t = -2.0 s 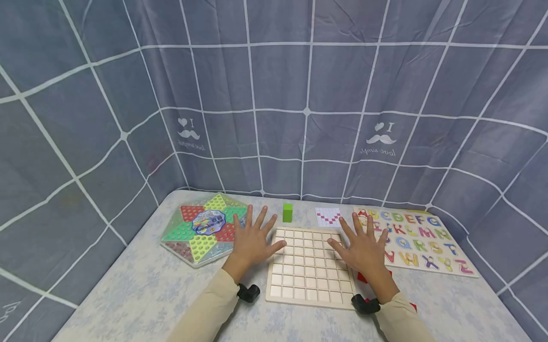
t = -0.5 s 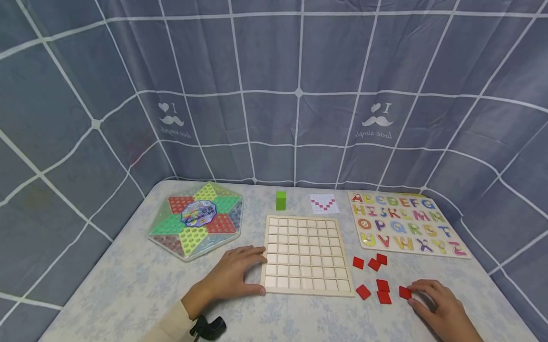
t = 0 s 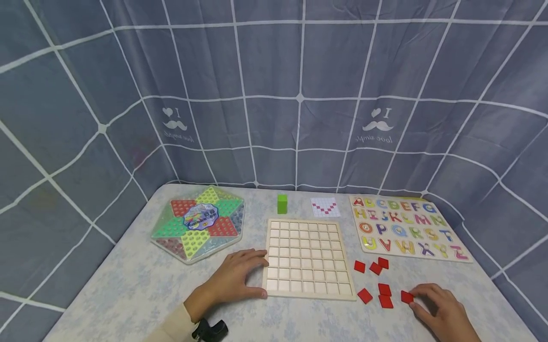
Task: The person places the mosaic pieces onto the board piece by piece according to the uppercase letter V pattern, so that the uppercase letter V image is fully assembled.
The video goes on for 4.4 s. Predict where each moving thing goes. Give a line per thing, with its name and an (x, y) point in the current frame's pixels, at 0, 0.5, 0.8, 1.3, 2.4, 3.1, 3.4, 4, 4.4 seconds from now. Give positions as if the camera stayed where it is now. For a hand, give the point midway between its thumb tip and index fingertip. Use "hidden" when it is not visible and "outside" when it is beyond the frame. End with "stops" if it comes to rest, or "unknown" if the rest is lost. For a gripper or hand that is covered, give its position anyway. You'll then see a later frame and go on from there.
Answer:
red square mosaic tile: (407, 297) (400, 284) (364, 253) (292, 229) (274, 241) stops
right hand: (407, 303) (399, 290) (364, 258) (292, 233) (274, 244) (275, 245) (274, 244) (289, 241) (359, 249)

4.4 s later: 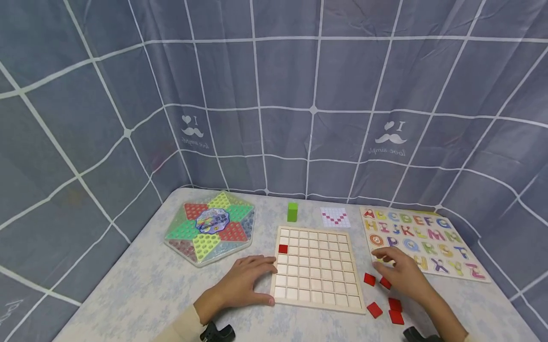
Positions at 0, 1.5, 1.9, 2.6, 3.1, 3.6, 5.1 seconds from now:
red square mosaic tile: hidden (395, 277) (395, 277) (363, 255) (298, 252) (293, 261) (293, 259)
right hand: (368, 260) (396, 282) (396, 282) (362, 259) (298, 255) (294, 263) (293, 259)

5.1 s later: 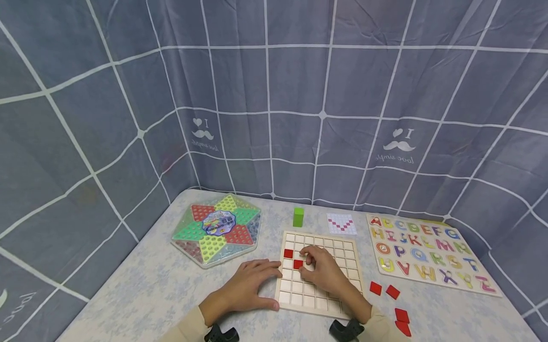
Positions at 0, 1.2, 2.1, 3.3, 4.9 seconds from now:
red square mosaic tile: (392, 292) (392, 290) (392, 290) (386, 281) (308, 276)
right hand: (298, 264) (390, 294) (392, 296) (385, 286) (308, 281)

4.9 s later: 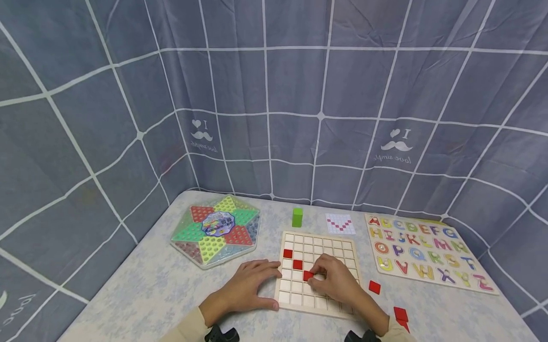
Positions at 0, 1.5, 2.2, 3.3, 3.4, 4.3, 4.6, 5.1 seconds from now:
red square mosaic tile: (374, 287) (374, 287) (374, 287) (375, 285) (375, 285) (375, 278) (355, 274) (322, 282)
right hand: (307, 281) (307, 278) (370, 274) (373, 291) (373, 291) (374, 282) (355, 277) (321, 286)

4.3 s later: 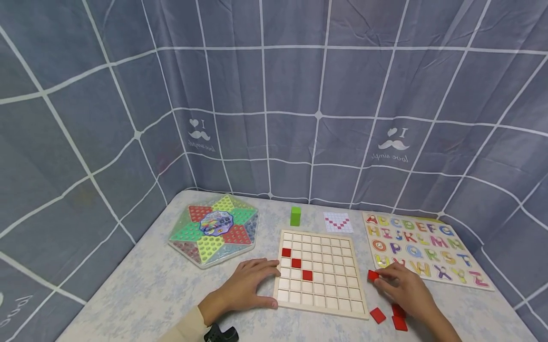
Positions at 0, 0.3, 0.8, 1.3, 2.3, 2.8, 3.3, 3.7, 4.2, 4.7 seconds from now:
red square mosaic tile: (373, 276) (354, 272) (321, 281) (319, 286) stops
right hand: (372, 280) (353, 275) (320, 284) (317, 290) (319, 292) (319, 292) (318, 293) (316, 289) (367, 290) (393, 312)

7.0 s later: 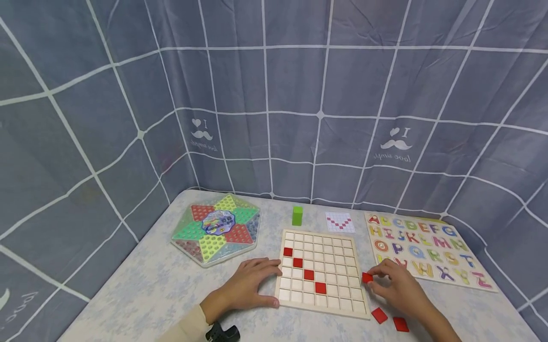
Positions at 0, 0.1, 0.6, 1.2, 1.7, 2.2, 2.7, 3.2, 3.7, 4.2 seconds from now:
red square mosaic tile: (367, 277) (356, 274) (333, 277) stops
right hand: (365, 282) (354, 279) (331, 280) (329, 281) (331, 281) (330, 283) (329, 280) (344, 279) (375, 316) (377, 317)

